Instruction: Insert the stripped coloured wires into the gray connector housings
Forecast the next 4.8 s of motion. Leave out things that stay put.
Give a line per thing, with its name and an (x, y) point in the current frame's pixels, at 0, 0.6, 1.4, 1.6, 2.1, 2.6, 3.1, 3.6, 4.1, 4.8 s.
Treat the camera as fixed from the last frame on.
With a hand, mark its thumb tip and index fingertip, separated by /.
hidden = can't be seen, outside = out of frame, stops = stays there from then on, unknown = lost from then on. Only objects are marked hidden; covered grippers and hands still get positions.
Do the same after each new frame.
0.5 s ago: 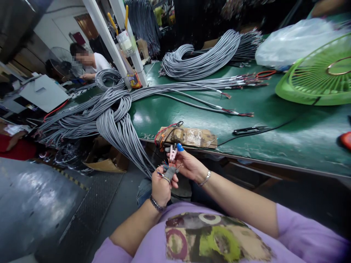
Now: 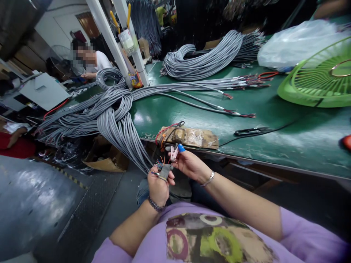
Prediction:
left hand: (168, 165)/(169, 169) (172, 166)/(172, 171) (177, 176)/(177, 179) (173, 172)/(173, 176) (174, 172)/(174, 177) (171, 167)/(173, 170) (175, 162)/(176, 165) (173, 167)/(174, 171) (171, 163)/(172, 167) (172, 167)/(174, 171)
right hand: (177, 145)/(171, 150) (179, 145)/(172, 152) (175, 172)/(178, 174) (176, 171)/(179, 173) (174, 168)/(179, 173) (179, 150)/(174, 158) (179, 143)/(173, 152) (181, 143)/(171, 150) (176, 147)/(173, 154) (183, 148)/(178, 155)

